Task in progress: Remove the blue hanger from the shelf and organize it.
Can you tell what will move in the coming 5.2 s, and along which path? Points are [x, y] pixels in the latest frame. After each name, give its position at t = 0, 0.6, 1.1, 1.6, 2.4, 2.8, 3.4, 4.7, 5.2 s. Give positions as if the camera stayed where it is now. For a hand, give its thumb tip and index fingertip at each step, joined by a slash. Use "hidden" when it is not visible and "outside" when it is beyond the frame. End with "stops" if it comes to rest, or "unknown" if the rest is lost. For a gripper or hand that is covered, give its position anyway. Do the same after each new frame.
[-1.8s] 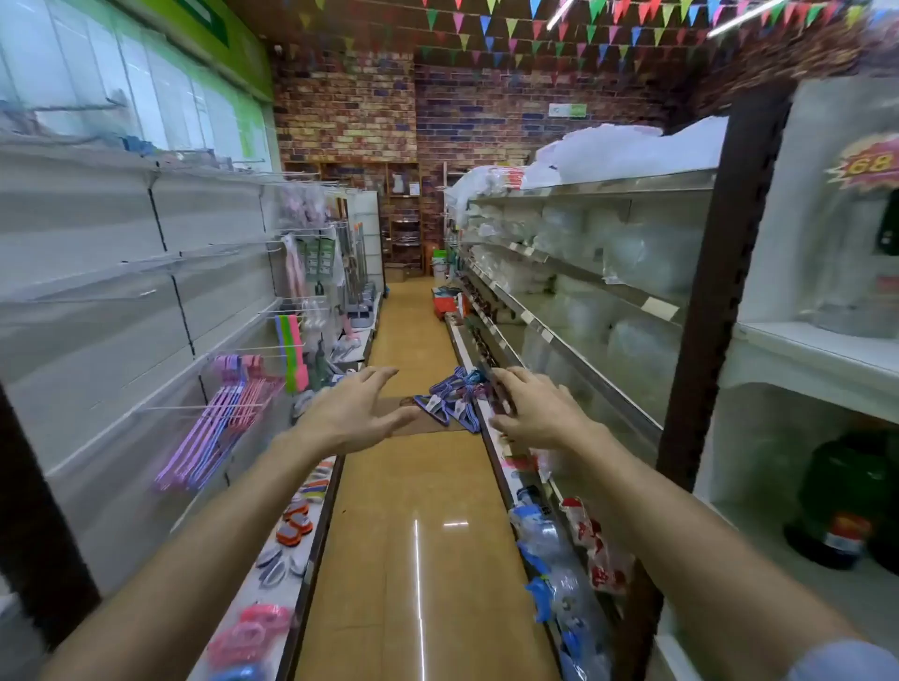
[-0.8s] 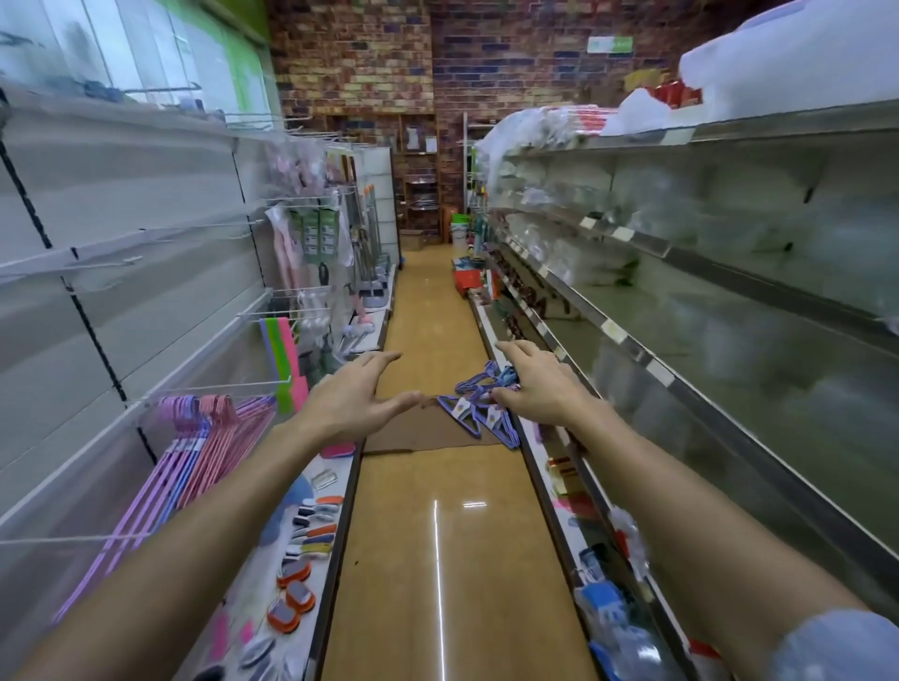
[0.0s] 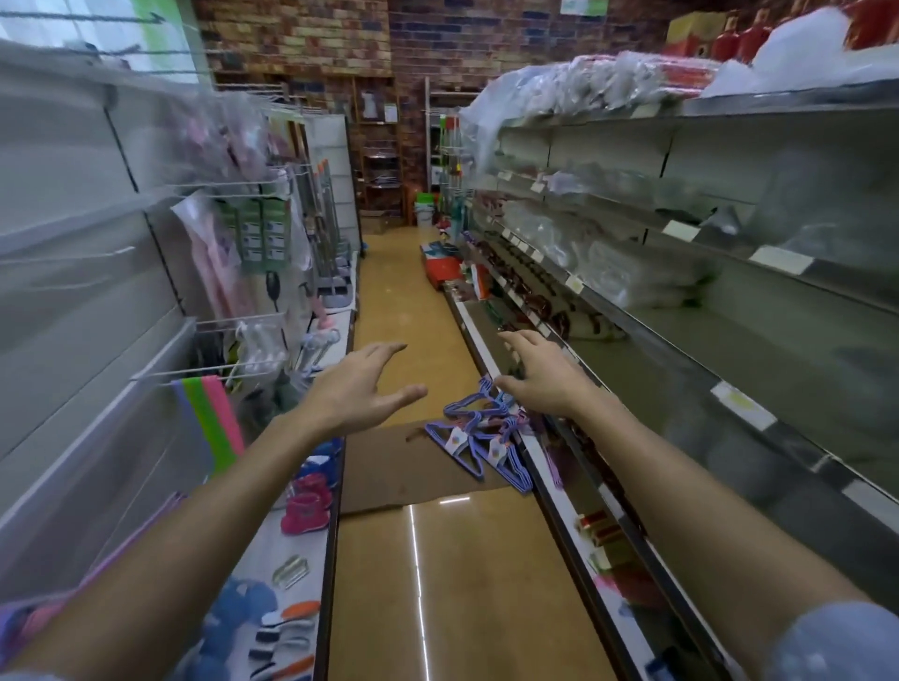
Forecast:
left hand: [428, 384]/[406, 335] [419, 305]/[407, 282] [423, 281]/[412, 268] [425, 281]/[419, 271] [439, 356]/[433, 352] [441, 401]/[438, 398] [435, 370]/[432, 362] [435, 418]/[433, 412] [434, 426]/[433, 424]
right hand: [496, 378]/[501, 332] [463, 309]/[469, 283] [458, 286]/[463, 271] [451, 290]/[457, 279] [456, 362]/[463, 354] [459, 403]/[467, 395] [452, 384]/[459, 374] [464, 444]/[474, 443] [457, 447]/[457, 445]

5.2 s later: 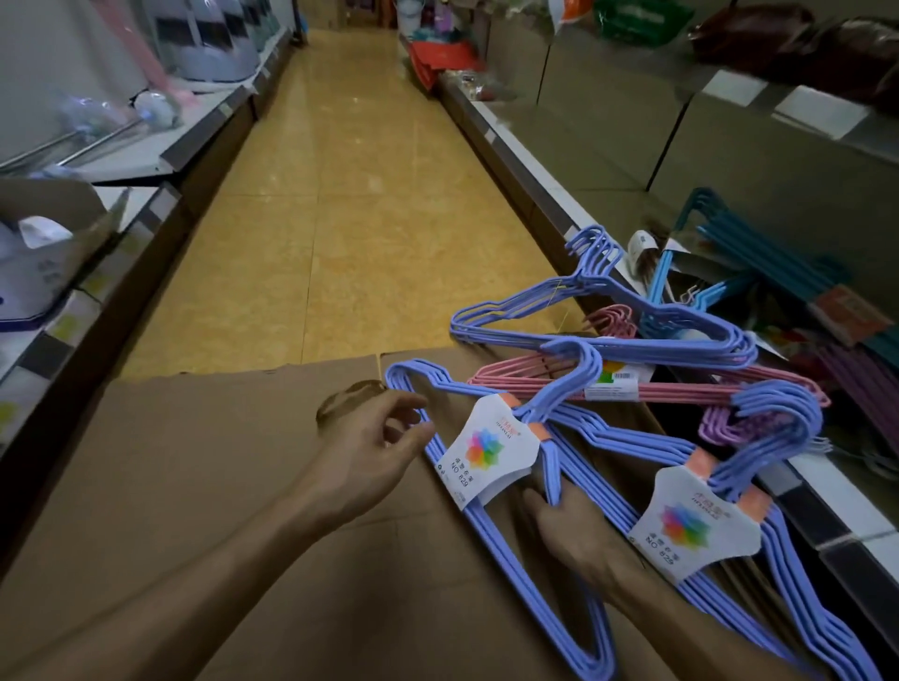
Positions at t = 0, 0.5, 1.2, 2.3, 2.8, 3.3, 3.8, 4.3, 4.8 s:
blue hanger bundle with label: [490, 455] [417, 490] [223, 585] outside outside outside outside stops
left hand: [435, 419]/[430, 401] [472, 378]/[457, 362] [290, 360]/[304, 370] outside outside outside [134, 408]/[136, 382] [409, 372]/[412, 362] [486, 374]/[492, 362]
right hand: [525, 493]/[521, 479] [445, 521]/[483, 521] outside/[256, 654] outside outside outside [222, 566]/[227, 559] [548, 437]/[542, 433] [672, 339]/[701, 338]

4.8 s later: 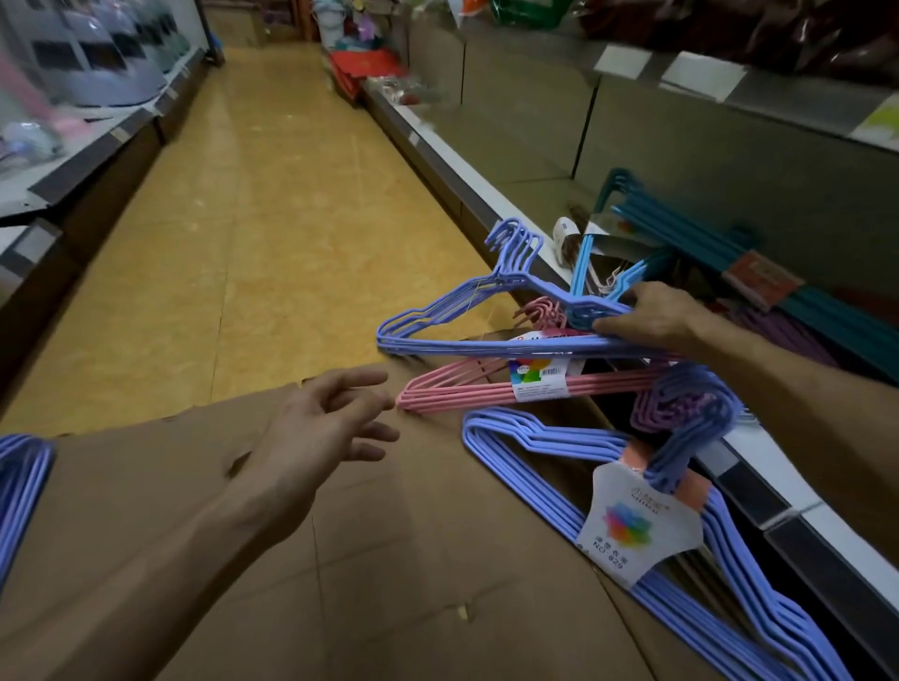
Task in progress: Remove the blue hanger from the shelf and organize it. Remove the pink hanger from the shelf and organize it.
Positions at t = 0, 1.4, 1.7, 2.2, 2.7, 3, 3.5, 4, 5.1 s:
blue hanger bundle without label: [513, 312] [63, 593] [76, 630] outside outside outside outside outside hidden
left hand: [379, 395]/[387, 379] [184, 329]/[175, 332] [178, 351]/[160, 352] [247, 438]/[246, 411] [243, 497]/[256, 488] [125, 434]/[157, 489] outside outside [227, 421]/[252, 403]
right hand: [592, 326]/[622, 321] [420, 515]/[401, 517] outside/[338, 588] [215, 660]/[223, 621] [206, 608]/[205, 601] [159, 605]/[161, 596] outside outside [319, 585]/[315, 577]

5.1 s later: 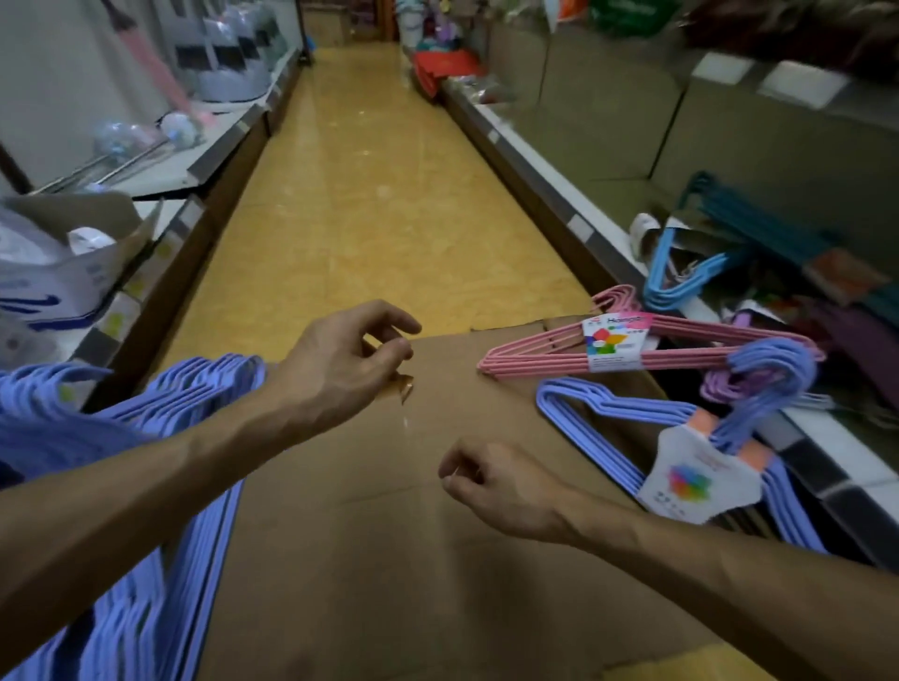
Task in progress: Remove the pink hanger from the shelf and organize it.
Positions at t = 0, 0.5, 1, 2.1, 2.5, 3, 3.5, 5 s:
blue hanger bundle with label: [698, 477] [710, 481] [702, 482] [702, 490] [666, 530] [544, 454] [376, 434] [192, 466]
left hand: [407, 334]/[422, 325] [628, 327]/[652, 329] [583, 356]/[608, 355] [667, 396]/[674, 394] [789, 418]/[726, 404] [565, 300]/[563, 321] [388, 281]/[388, 290] [171, 342]/[160, 320]
right hand: [446, 473]/[439, 471] [716, 471]/[722, 461] [738, 495]/[791, 437] [714, 498]/[741, 491] [660, 523]/[681, 511] [501, 467]/[528, 458] [367, 512]/[350, 476] [215, 532]/[239, 533]

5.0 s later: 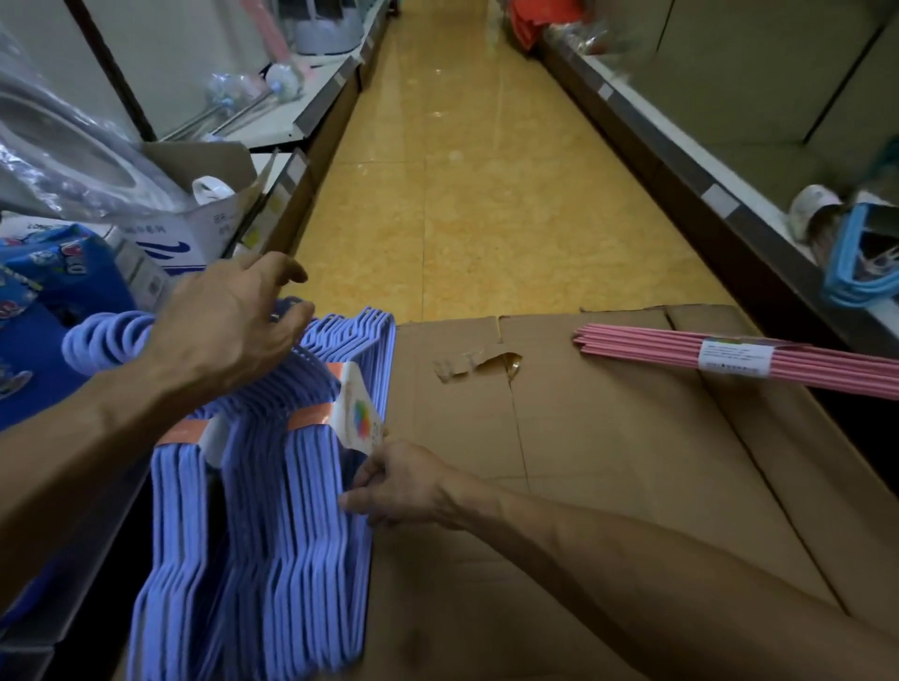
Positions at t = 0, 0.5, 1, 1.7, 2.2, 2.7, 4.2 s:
blue hanger bundle with label: [334, 435] [343, 457] stops
pink hanger bundle: [737, 357] [737, 357] [737, 357] [746, 355] [736, 348] [631, 367] [605, 392]
left hand: [314, 300]/[300, 275] [556, 287]/[570, 281] [783, 281]/[794, 276] [787, 318]/[807, 310] [749, 324]/[767, 321] [630, 285]/[573, 293] [646, 272]/[670, 283]
right hand: [339, 500]/[359, 503] [565, 494]/[557, 492] [817, 435]/[806, 423] [875, 413]/[876, 360] [863, 382]/[870, 328] [828, 458]/[858, 372] [664, 436]/[661, 431]

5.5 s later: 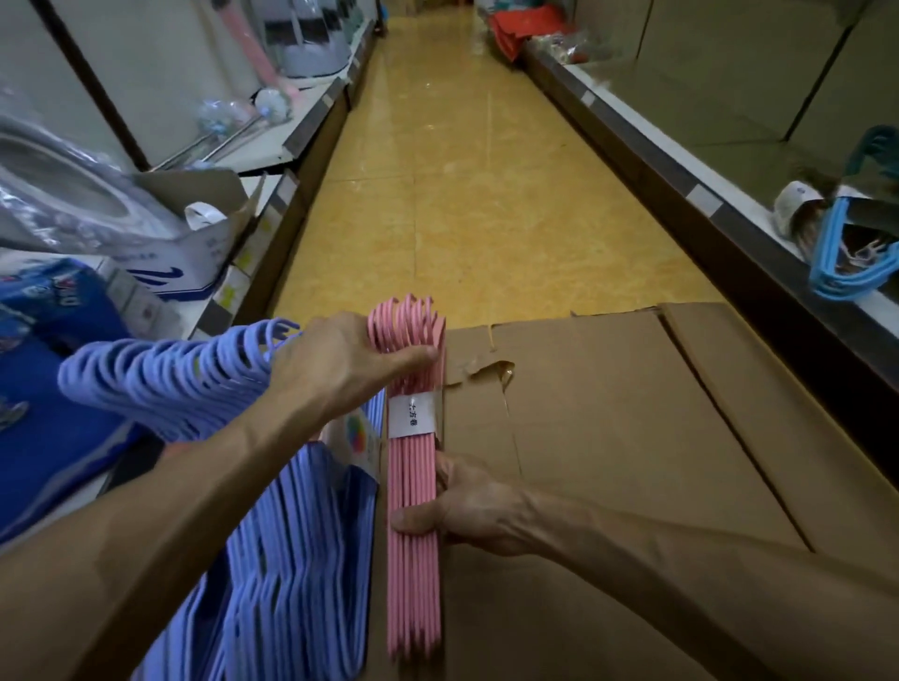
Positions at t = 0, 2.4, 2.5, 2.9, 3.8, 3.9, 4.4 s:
pink hanger bundle: outside outside outside outside outside outside [880, 232]
left hand: [445, 346]/[387, 365] outside outside outside outside outside outside

